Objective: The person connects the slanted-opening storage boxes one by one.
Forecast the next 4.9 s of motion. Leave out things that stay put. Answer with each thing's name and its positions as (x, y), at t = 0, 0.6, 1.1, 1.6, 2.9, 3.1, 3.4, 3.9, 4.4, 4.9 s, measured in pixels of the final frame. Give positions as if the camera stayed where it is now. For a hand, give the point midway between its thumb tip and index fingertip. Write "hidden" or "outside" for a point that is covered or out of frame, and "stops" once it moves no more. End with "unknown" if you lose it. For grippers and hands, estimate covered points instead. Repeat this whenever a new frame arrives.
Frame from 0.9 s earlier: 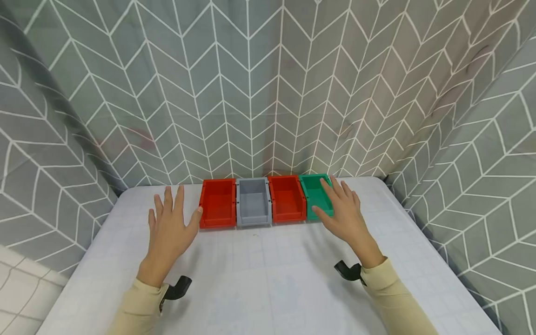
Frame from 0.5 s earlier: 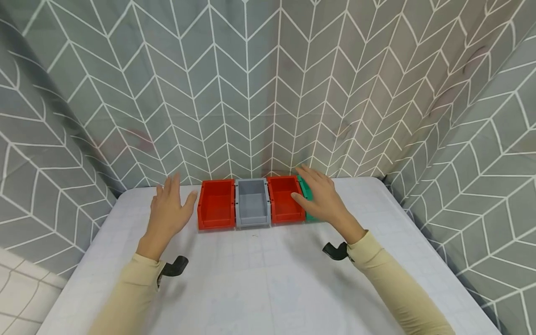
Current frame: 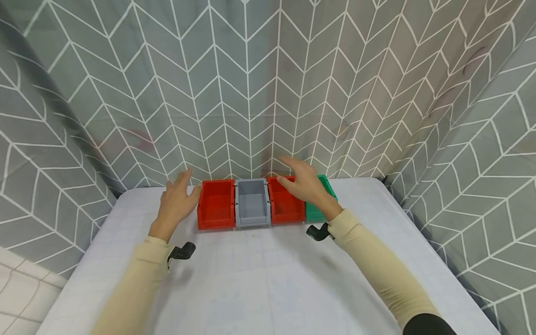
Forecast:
red storage box: (217, 205) (217, 205) (217, 205) (216, 205) (211, 210) (209, 208) (207, 206) (207, 201) (209, 204) (213, 216)
gray storage box: (253, 203) (253, 203) (253, 203) (252, 203) (250, 204) (248, 201) (247, 197) (256, 190) (260, 196) (270, 206)
left hand: (190, 177) (193, 178) (200, 183) (204, 187) (194, 190) (192, 188) (189, 185) (187, 179) (187, 178) (191, 186)
right hand: (277, 167) (260, 164) (252, 171) (255, 178) (253, 181) (251, 177) (253, 173) (264, 167) (267, 169) (274, 177)

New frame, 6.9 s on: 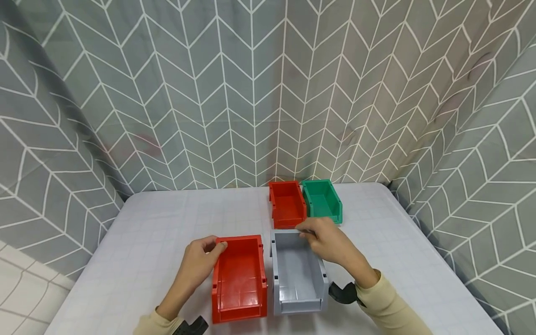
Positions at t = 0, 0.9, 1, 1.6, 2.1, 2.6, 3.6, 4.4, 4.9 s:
red storage box: (240, 278) (245, 290) stops
gray storage box: (298, 272) (298, 282) (298, 282) (297, 279) (295, 278) (294, 280) stops
left hand: (223, 247) (229, 261) stops
right hand: (297, 235) (296, 245) (296, 244) (294, 242) (293, 243) (292, 244) (268, 266) (264, 275) (263, 275)

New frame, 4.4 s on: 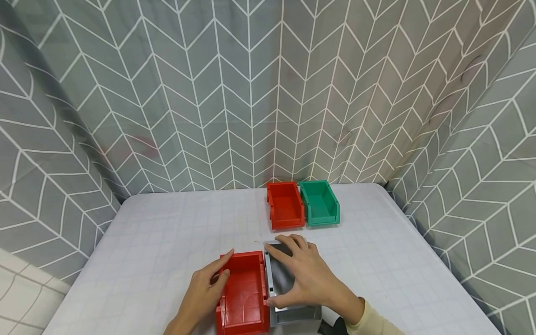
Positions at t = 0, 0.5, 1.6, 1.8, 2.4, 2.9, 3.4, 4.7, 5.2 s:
gray storage box: (292, 282) (291, 282) (292, 283) (292, 283) (291, 284) (290, 289) (289, 290) (280, 283) (280, 283)
right hand: (262, 275) (261, 276) (261, 278) (261, 277) (260, 278) (260, 283) (260, 284) (271, 224) (279, 199)

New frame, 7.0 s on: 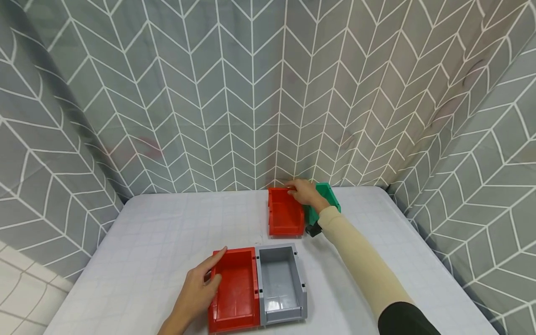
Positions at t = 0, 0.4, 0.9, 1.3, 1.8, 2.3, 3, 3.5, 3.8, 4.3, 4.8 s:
red storage box: (234, 289) (234, 290) (233, 290) (231, 288) (228, 287) (222, 285) stops
gray storage box: (281, 284) (281, 284) (281, 284) (278, 282) (274, 281) (269, 278) stops
red storage box: (286, 212) (286, 214) (287, 210) (289, 205) (292, 203) (295, 209) (304, 224) (308, 227) (309, 234) (314, 248) (315, 256)
right hand: (285, 190) (286, 192) (286, 187) (289, 183) (290, 181) (293, 184) (301, 193) (304, 196) (304, 202) (308, 214) (310, 222)

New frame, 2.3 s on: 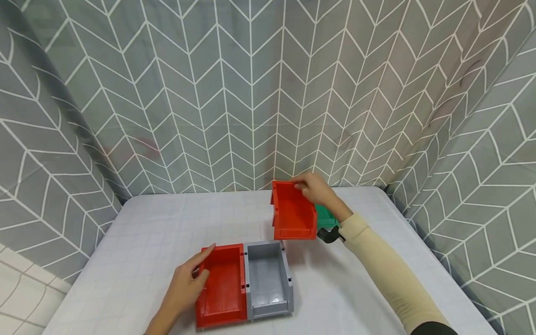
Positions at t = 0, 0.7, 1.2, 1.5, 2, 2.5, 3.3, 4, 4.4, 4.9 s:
red storage box: (294, 210) (303, 224) (307, 228) (308, 236) (312, 249) (313, 257) (313, 264) stops
right hand: (292, 185) (300, 194) (303, 197) (303, 203) (307, 215) (309, 222) (307, 230) (307, 232) (304, 235) (297, 245)

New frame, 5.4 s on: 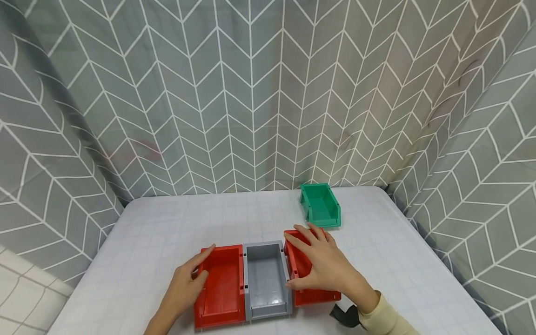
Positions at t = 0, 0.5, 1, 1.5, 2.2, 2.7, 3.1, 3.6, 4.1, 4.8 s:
right hand: (284, 260) (283, 260) (283, 260) (283, 262) (282, 267) stops

